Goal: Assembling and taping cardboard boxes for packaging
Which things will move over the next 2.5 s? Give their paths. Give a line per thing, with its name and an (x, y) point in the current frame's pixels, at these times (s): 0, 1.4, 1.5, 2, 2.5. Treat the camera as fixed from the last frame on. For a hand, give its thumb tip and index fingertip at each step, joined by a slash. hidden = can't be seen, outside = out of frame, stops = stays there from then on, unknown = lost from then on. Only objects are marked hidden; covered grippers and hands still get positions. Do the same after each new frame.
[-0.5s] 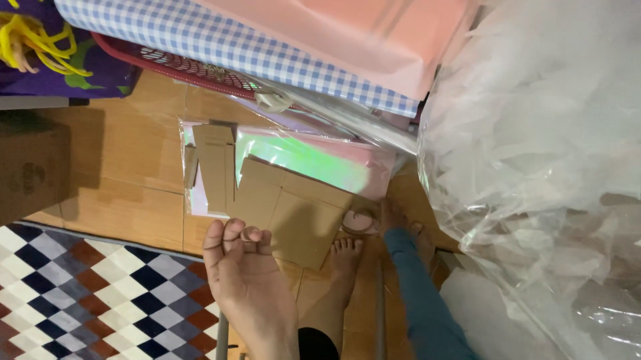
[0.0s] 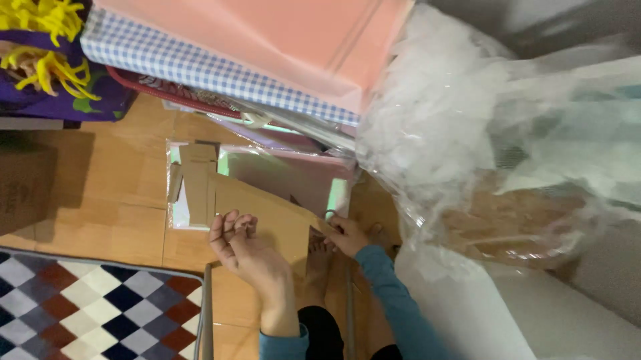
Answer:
large flattened brown cardboard sheet: (268, 222) hidden hidden hidden outside
left hand: (240, 230)/(221, 220) outside unknown
right hand: (326, 231)/(328, 233) outside outside outside unknown

